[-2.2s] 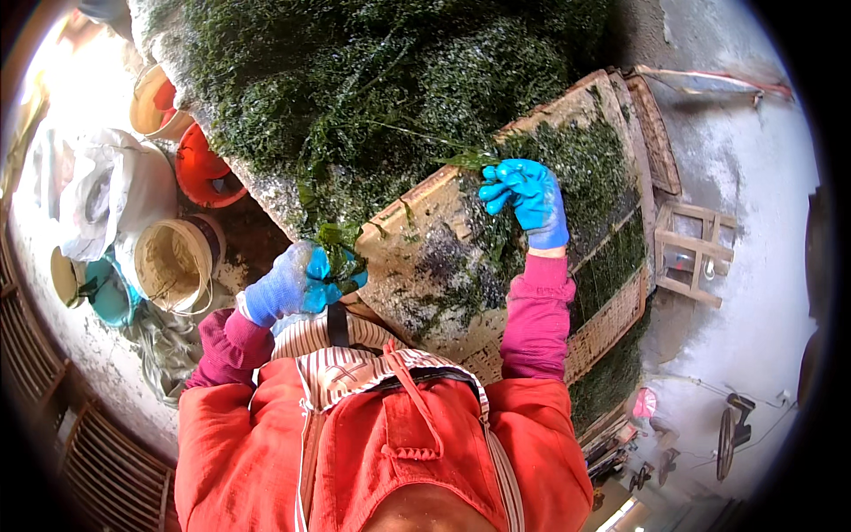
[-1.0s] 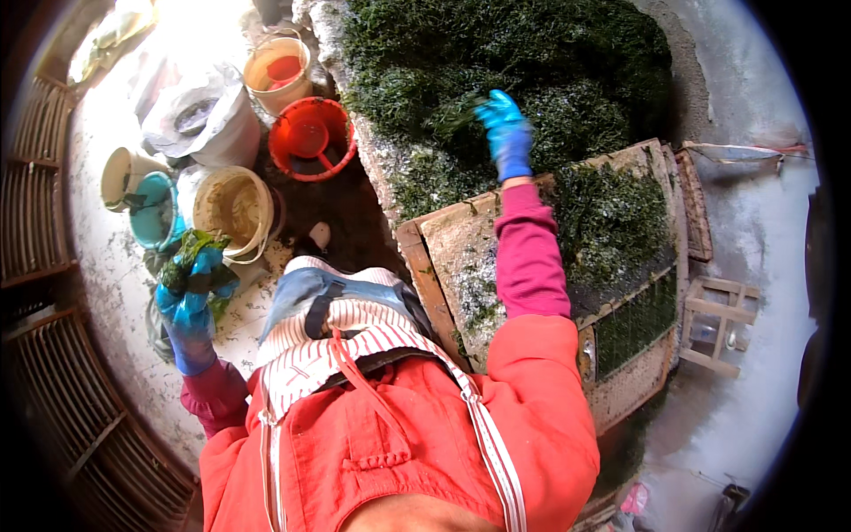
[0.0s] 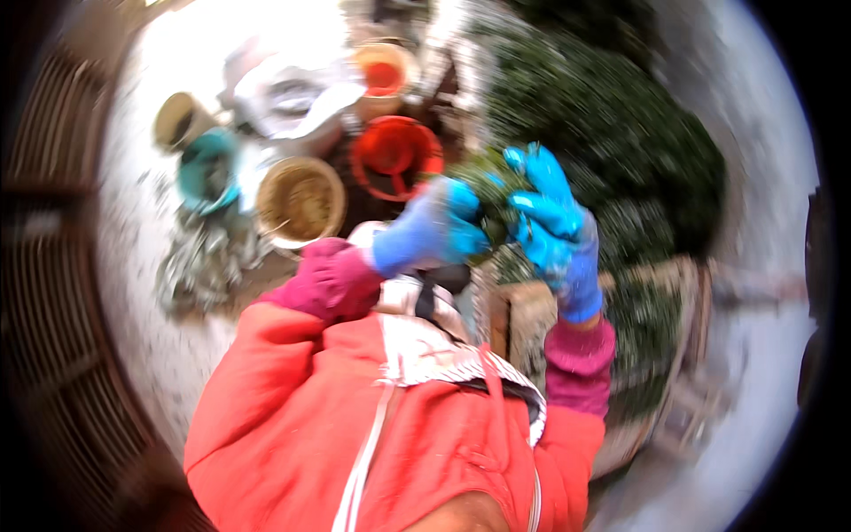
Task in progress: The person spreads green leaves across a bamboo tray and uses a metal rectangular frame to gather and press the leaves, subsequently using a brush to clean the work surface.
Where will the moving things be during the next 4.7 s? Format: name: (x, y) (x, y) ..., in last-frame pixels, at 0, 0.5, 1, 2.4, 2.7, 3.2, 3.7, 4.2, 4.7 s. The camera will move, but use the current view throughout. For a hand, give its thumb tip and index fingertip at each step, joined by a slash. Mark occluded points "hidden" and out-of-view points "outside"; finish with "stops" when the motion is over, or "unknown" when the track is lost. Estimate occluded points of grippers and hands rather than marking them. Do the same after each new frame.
wad of broad light-green leaves: (487, 190) (188, 102) hidden hidden hidden hidden hidden hidden hidden
bundle of dark green seaweed strands: hidden hidden hidden hidden (603, 360) (595, 411) (579, 433) (580, 431) (589, 447)
left hand: (491, 235)/(501, 200) (177, 76)/(186, 69) (110, 63)/(111, 56) (595, 291)/(603, 273) (586, 325)/(579, 329) (607, 366)/(606, 372) (572, 395)/(600, 389) (551, 404)/(565, 398) (567, 393)/(573, 396)
right hand: (534, 229)/(524, 199) (482, 205)/(478, 186) (468, 227)/(465, 211) (593, 307)/(605, 311) (576, 358)/(583, 351) (563, 416)/(564, 411) (560, 435)/(566, 426) (553, 438)/(562, 434) (637, 317)/(657, 315)

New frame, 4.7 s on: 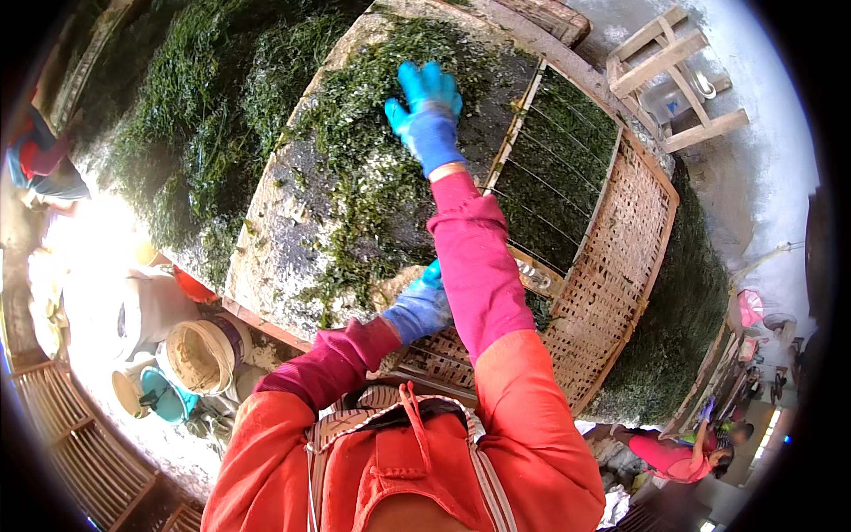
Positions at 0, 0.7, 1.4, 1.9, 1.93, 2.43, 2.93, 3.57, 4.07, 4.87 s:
bundle of dark green seaweed strands: (536, 309) (506, 293) stops
handful of loose green seaweed: (425, 69) (515, 101) (477, 270) (471, 271) (472, 272) hidden hidden hidden hidden hidden
left hand: (446, 272)/(464, 263) (451, 309)/(466, 290) (446, 300)/(460, 276) (438, 296)/(455, 265) (436, 295)/(457, 262) (531, 292)/(560, 269) (445, 270)/(432, 238) (437, 313)/(446, 280) (433, 305)/(450, 288) (481, 311)/(490, 294)
right hand: (390, 113)/(401, 77) (565, 125)/(564, 81) (487, 307)/(490, 282) (479, 304)/(481, 281) (477, 306)/(481, 283) (433, 287)/(439, 278) (450, 294)/(457, 271) (367, 220)/(358, 199) (361, 259)/(344, 249) (513, 316)/(514, 298)

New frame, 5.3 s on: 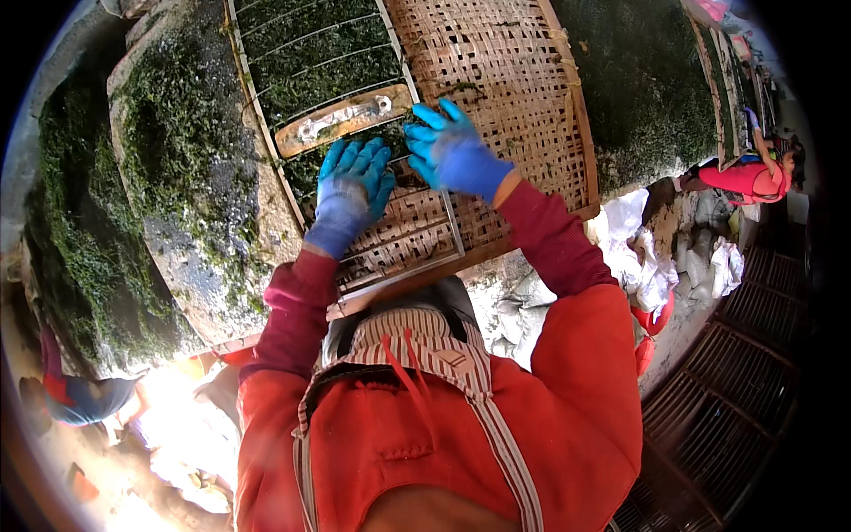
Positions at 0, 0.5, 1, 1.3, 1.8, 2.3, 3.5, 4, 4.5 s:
wooden press block with metal handle: (344, 120) (344, 120) (344, 120) (344, 120) (344, 120) (344, 120) (360, 136) (365, 148) (365, 148)
left hand: (389, 182)/(385, 150) (421, 173)/(413, 142) (340, 178)/(297, 147) (356, 192)/(344, 149) (325, 196)/(303, 164) (325, 180)/(290, 164) (333, 139)/(333, 132) (250, 179)/(227, 152) (162, 195)/(147, 189)
right hand: (423, 149)/(423, 147) (398, 127)/(384, 102) (423, 140)/(426, 121) (398, 171)/(386, 134) (401, 121)/(404, 82) (405, 163)/(392, 112) (434, 177)/(424, 156) (387, 209)/(375, 184) (414, 203)/(400, 177)

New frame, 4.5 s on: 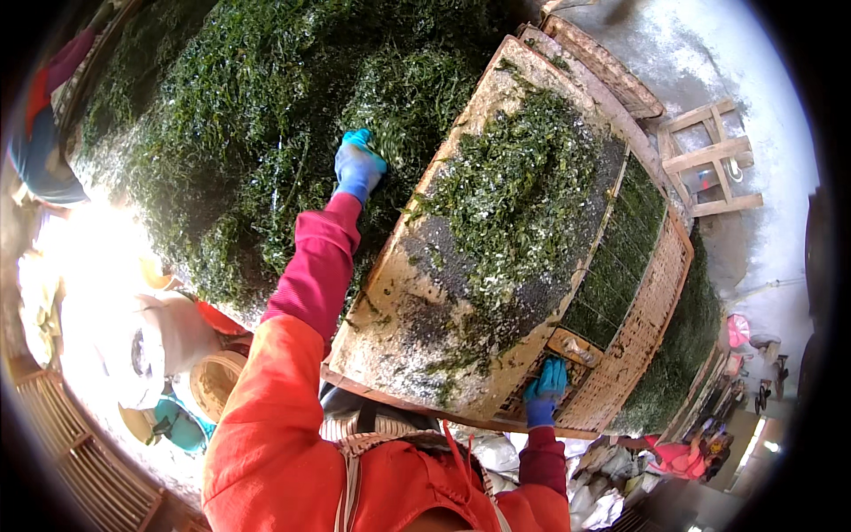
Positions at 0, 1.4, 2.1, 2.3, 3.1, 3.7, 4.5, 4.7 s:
bundle of long green seaweed strands: (379, 113) (315, 77) (380, 38) (347, 38) (565, 28) (540, 421) (565, 376) (562, 373)
left hand: (384, 160)/(374, 131) (247, 130)/(224, 91) (323, 158)/(323, 150) (294, 203)/(293, 199) (311, 220)/(308, 221) (516, 344)/(540, 342) (534, 345)/(559, 317) (523, 342)/(549, 324)
right hand: (539, 382)/(549, 364) (357, 27)/(338, 30) outside outside unknown

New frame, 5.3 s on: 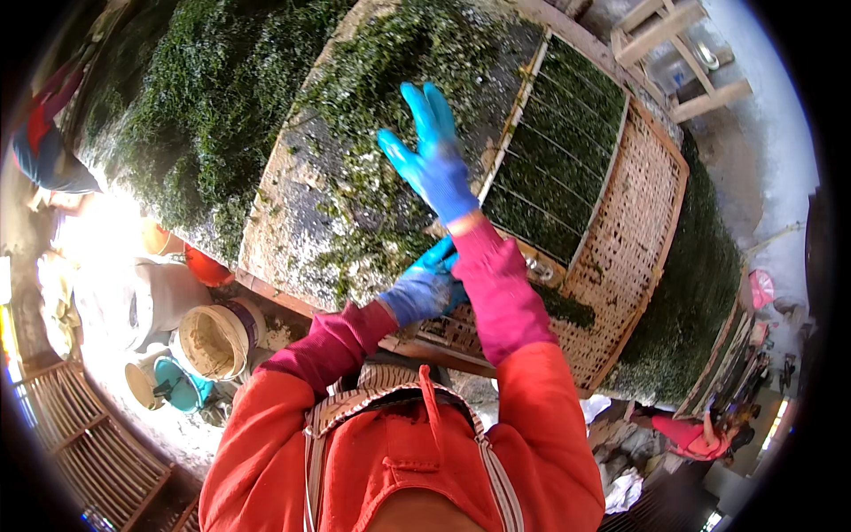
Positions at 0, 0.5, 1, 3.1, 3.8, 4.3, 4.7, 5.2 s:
bundle of long green seaweed strands: (561, 306) (526, 293) (485, 277) (542, 311) (533, 309) (517, 298) (563, 337) (563, 337)
small tuft of green seaweed: (406, 80) (411, 59) (434, 243) hidden hidden hidden hidden hidden
left hand: (470, 295)/(482, 277) (445, 254)/(464, 246) (434, 303)/(450, 288) (578, 333)/(594, 325) (455, 295)/(468, 265) (526, 326)/(529, 298) (504, 304)/(513, 287) (461, 255)/(450, 232)
right hand: (393, 137)/(410, 92) (440, 69)/(436, 48) (516, 302)/(498, 285) (445, 279)/(449, 261) (527, 313)/(531, 299) (547, 309)/(553, 290) (565, 302)/(569, 283) (526, 314)/(543, 291)

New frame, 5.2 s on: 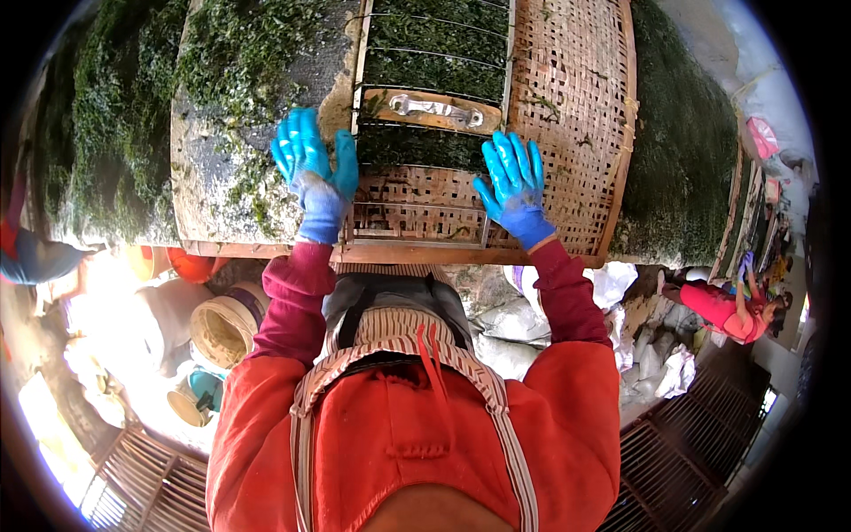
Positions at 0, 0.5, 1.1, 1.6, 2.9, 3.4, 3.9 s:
wooden press block with metal handle: (432, 109) (432, 109) (432, 109) (442, 112) (361, 125) stops
bundle of long green seaweed strands: (419, 146) (419, 146) (442, 143) (447, 149) hidden hidden hidden
left hand: (355, 131)/(331, 113) (316, 174)/(314, 149) (392, 180)/(387, 145) (416, 113)/(415, 95) (99, 123)/(75, 131) (92, 130)/(93, 123) unknown
right hand: (477, 177)/(483, 143) (376, 157)/(368, 107) (410, 186)/(400, 156) (499, 176)/(504, 150) (212, 144)/(214, 108) (130, 115)/(150, 76) unknown

